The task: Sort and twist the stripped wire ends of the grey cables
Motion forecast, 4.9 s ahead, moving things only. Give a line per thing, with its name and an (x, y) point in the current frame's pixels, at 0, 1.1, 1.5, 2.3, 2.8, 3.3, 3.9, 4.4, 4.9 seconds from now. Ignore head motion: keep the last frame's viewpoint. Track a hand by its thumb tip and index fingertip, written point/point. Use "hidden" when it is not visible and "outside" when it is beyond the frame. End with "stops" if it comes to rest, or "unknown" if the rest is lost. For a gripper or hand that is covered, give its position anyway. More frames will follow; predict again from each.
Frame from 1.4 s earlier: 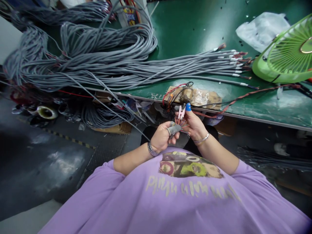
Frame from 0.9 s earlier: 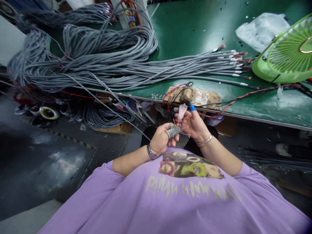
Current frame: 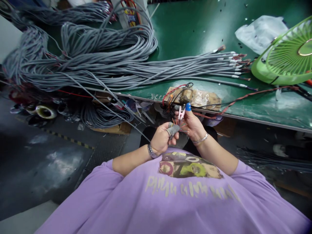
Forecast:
left hand: (181, 126)/(175, 130) (178, 124)/(174, 129) (179, 124)/(174, 130) (179, 128)/(174, 133) (183, 136)/(178, 139) (179, 132)/(173, 136) (178, 131)/(173, 136) (178, 131)/(175, 135) (181, 128)/(177, 131)
right hand: (186, 100)/(179, 110) (186, 103)/(178, 112) (186, 102)/(180, 110) (193, 105)/(179, 119) (180, 132)/(181, 131) (185, 129)/(183, 131) (179, 127)/(181, 128) (177, 125)/(181, 128) (187, 111)/(179, 119)

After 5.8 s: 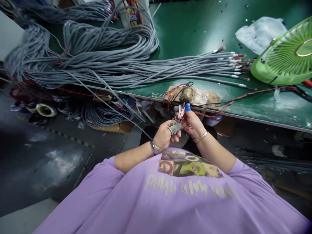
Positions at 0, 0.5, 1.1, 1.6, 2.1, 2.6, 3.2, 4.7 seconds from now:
left hand: (183, 124)/(176, 129) (179, 125)/(175, 130) (180, 124)/(176, 128) (181, 123)/(177, 128) (183, 133)/(177, 135) (179, 132)/(174, 135) (182, 141)/(178, 141) (172, 127)/(169, 132)
right hand: (188, 99)/(178, 111) (187, 103)/(178, 111) (189, 100)/(179, 111) (189, 101)/(179, 109) (181, 129)/(180, 128) (182, 129)/(180, 130) (174, 133)/(176, 133) (173, 130)/(177, 131)

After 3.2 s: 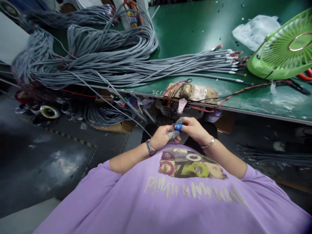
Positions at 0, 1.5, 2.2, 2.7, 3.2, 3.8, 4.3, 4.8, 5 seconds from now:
left hand: (182, 134)/(178, 135) (172, 122)/(170, 127) (176, 125)/(173, 129) (174, 125)/(172, 128) (177, 126)/(173, 130) (175, 123)/(172, 127) (180, 117)/(177, 122) stops
right hand: (174, 127)/(177, 128) (173, 124)/(177, 125) (172, 122)/(176, 118) (176, 118)/(176, 117) (174, 122)/(176, 117) (186, 110)/(181, 117) (189, 98)/(179, 110) (186, 95)/(179, 106) (190, 95)/(179, 106)

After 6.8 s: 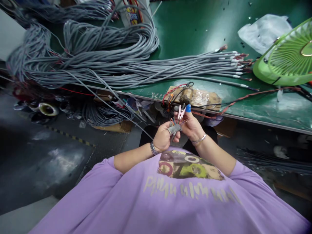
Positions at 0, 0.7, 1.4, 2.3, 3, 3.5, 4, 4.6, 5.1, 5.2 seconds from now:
left hand: (181, 125)/(178, 128) (181, 129)/(179, 131) (181, 126)/(177, 129) (183, 134)/(178, 136) (181, 134)/(177, 136) (176, 130)/(172, 133) (177, 132)/(174, 134) (175, 128)/(172, 132) (177, 127)/(174, 130) (179, 126)/(176, 129)
right hand: (186, 101)/(179, 110) (191, 101)/(178, 111) (187, 101)/(179, 110) (179, 129)/(179, 128) (177, 129)/(178, 129) (179, 125)/(178, 127) (173, 125)/(177, 127) (174, 125)/(177, 127) (192, 109)/(182, 117) (193, 104)/(180, 114)

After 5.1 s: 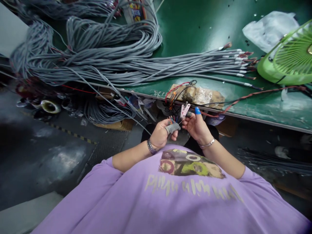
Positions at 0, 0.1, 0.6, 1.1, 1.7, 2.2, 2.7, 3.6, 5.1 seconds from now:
grey cable with stripped wire ends: (134, 120) (134, 120) (135, 120) (135, 120) (136, 120) (137, 119) (136, 120) (136, 119) (132, 132)
right hand: (195, 107)/(184, 115) (196, 102)/(183, 112) (189, 100)/(183, 110) (195, 100)/(181, 112) (190, 105)/(187, 112) (188, 100)/(183, 107) (190, 101)/(183, 110) (188, 103)/(181, 108) (197, 119)/(195, 121)

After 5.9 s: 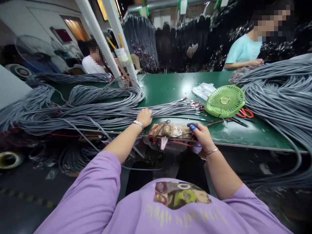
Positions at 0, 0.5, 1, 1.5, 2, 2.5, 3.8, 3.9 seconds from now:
grey cable with white sleeve: (149, 112) (123, 91) (124, 162) (110, 177) (122, 173) (122, 164) (125, 159) (125, 159)
left hand: (150, 118)/(151, 114) (127, 89)/(131, 92) (165, 181)/(172, 180) (135, 179)/(140, 180) (136, 175)/(141, 172) (160, 166)/(159, 164) (156, 163)/(154, 169) (155, 162)/(153, 168)
right hand: (191, 127)/(188, 126) (190, 127)/(188, 126) (189, 128)/(192, 130) (171, 159)/(168, 157) (154, 163)/(153, 162) (150, 179)/(156, 179) (154, 159)/(158, 160) (155, 158)/(160, 160)

